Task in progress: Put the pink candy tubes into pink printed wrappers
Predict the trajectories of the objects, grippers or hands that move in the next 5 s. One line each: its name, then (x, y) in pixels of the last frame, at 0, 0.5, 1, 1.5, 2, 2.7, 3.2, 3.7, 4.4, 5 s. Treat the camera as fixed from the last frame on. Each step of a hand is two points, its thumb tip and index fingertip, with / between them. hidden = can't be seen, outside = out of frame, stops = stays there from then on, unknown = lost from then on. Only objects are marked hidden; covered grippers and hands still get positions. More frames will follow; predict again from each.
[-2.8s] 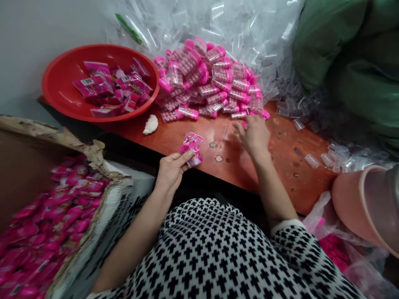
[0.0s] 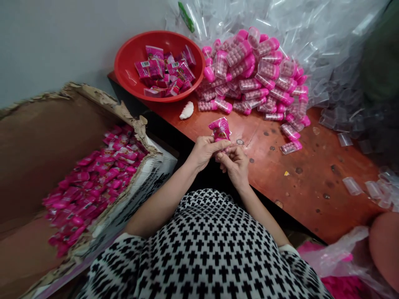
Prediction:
pink-capped candy tube: (222, 148) (221, 149) (223, 153) (221, 152) (221, 151) (221, 154) (218, 155) (219, 153) (207, 145) hidden
pink printed wrapper: (219, 130) (214, 131) (220, 135) (219, 135) (217, 136) (219, 139) (218, 139) (216, 139) (204, 140) hidden
left hand: (232, 141)/(228, 147) (228, 140)/(226, 142) (232, 146)/(228, 150) (228, 144)/(224, 149) (225, 142)/(224, 147) (226, 147)/(222, 159) (221, 142)/(220, 151) (221, 143)/(219, 151) (206, 144)/(208, 150) (221, 137)/(221, 132)
right hand: (219, 153)/(226, 155) (217, 155)/(222, 155) (222, 156)/(226, 157) (218, 158)/(223, 158) (219, 157)/(223, 158) (221, 156)/(224, 159) (222, 158)/(222, 154) (221, 158)/(225, 158) (213, 153)/(218, 153) (232, 147)/(233, 152)

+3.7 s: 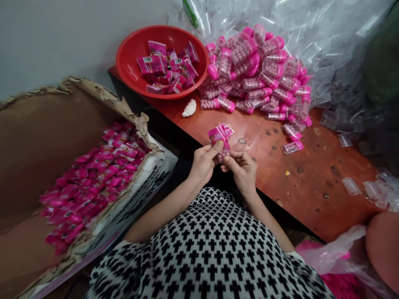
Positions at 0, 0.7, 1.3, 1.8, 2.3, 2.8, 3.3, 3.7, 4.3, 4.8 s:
pink-capped candy tube: (223, 152) (210, 144) hidden hidden hidden hidden hidden hidden hidden hidden
pink printed wrapper: (219, 138) (207, 139) hidden hidden hidden hidden hidden hidden hidden hidden
pink-capped candy tube: (292, 147) (292, 147) (292, 147) (292, 147) (292, 147) (297, 146) (237, 151) (225, 149) (230, 149) (228, 146)
pink printed wrapper: hidden (224, 133) (224, 134) (226, 133) (209, 133) (215, 134) (215, 133) (219, 132) (227, 131) (224, 130)
left hand: (225, 142)/(222, 150) (210, 143)/(212, 149) (223, 136)/(223, 131) (223, 135)/(222, 126) (210, 136)/(208, 138) (215, 135)/(213, 138) (215, 132)/(215, 135) (222, 132)/(220, 140) (232, 139)/(228, 147) (230, 138)/(228, 145)
right hand: (224, 157)/(228, 156) (217, 151)/(221, 151) (235, 146)/(236, 151) (227, 128)/(234, 122) (222, 131)/(228, 125) (293, 141)/(302, 149) (233, 158)/(242, 148) (221, 157)/(231, 147) (226, 153)/(238, 141) (225, 155)/(238, 142)

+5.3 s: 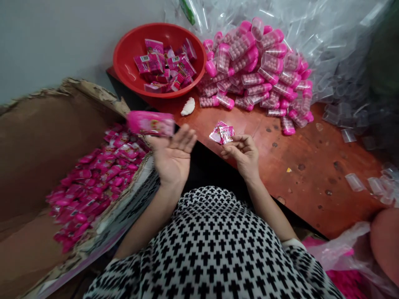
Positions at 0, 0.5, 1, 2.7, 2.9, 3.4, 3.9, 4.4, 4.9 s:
pink-capped candy tube: (287, 125) (287, 125) (287, 125) hidden (225, 147) stops
pink printed wrapper: (224, 133) (225, 131) (233, 135) (214, 127) (217, 126) (224, 124) (225, 124) (224, 126) (224, 129)
left hand: (158, 131)/(182, 128) (230, 139)/(231, 134) (230, 134)/(230, 132) (224, 131)/(222, 137) (226, 131)/(223, 141) (229, 130)/(225, 142) (230, 134)/(226, 143) (231, 137)/(227, 146) (229, 140)/(227, 148)
right hand: (226, 146)/(234, 140) (242, 140)/(245, 141) (233, 129)/(236, 123) unknown

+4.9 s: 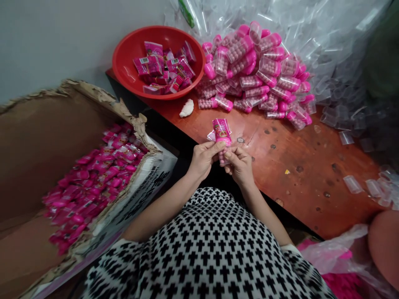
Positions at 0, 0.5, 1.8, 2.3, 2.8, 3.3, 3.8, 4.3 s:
pink-capped candy tube: (224, 152) (220, 153) (219, 145) (184, 136) hidden hidden hidden hidden
pink printed wrapper: (221, 130) (219, 133) (215, 137) (181, 133) hidden hidden hidden hidden
pink printed wrapper: hidden hidden hidden (218, 134) (221, 132) (226, 133) (232, 144) (215, 135)
left hand: (226, 142)/(225, 149) (225, 142)/(222, 151) (223, 142)/(221, 149) (187, 142)/(195, 145) (221, 136)/(223, 131) (223, 137)/(222, 127) (234, 148)/(227, 147) (211, 135)/(213, 135)
right hand: (224, 151)/(224, 153) (221, 154)/(221, 156) (224, 153)/(226, 149) (220, 150)/(226, 146) (234, 144)/(236, 147) (229, 129)/(234, 123) (298, 110)/(294, 111) (273, 139)/(262, 137)

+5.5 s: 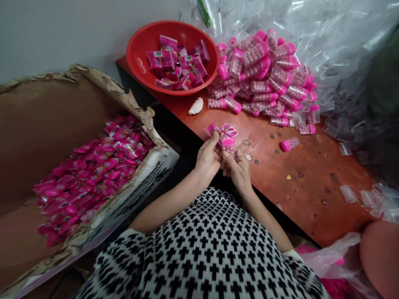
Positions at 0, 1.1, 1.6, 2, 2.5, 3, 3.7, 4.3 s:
pink printed wrapper: (215, 133) (231, 131) (233, 131) (234, 131) (229, 130) (232, 140) hidden hidden
left hand: (219, 129)/(219, 138) (239, 138)/(233, 147) (239, 141)/(233, 149) (241, 143)/(237, 148) (238, 140)/(231, 147) (238, 148)/(233, 156) (228, 137)/(226, 128) (225, 129)/(225, 123)
right hand: (225, 152)/(226, 154) (230, 151)/(230, 156) (229, 151)/(229, 157) (230, 152)/(230, 158) (232, 153)/(231, 151) (233, 153)/(240, 148) (242, 147)/(243, 151) (237, 130)/(244, 125)

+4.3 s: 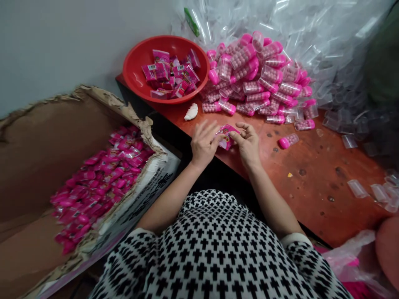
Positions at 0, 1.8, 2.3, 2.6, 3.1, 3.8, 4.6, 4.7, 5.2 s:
pink-capped candy tube: (288, 141) hidden (230, 151) (232, 151) (233, 149) (136, 132) hidden hidden hidden
pink printed wrapper: (227, 136) (216, 136) (221, 135) (227, 132) (231, 135) (128, 129) hidden hidden hidden
pink printed wrapper: hidden hidden hidden hidden hidden (222, 135) (230, 134) (229, 136) (233, 145)
left hand: (219, 131)/(219, 125) (217, 134)/(218, 138) (227, 136)/(226, 143) (233, 140)/(230, 147) (235, 141)/(233, 149) (155, 131)/(175, 129) (229, 139)/(229, 133) (231, 140)/(227, 129) (237, 143)/(230, 145)

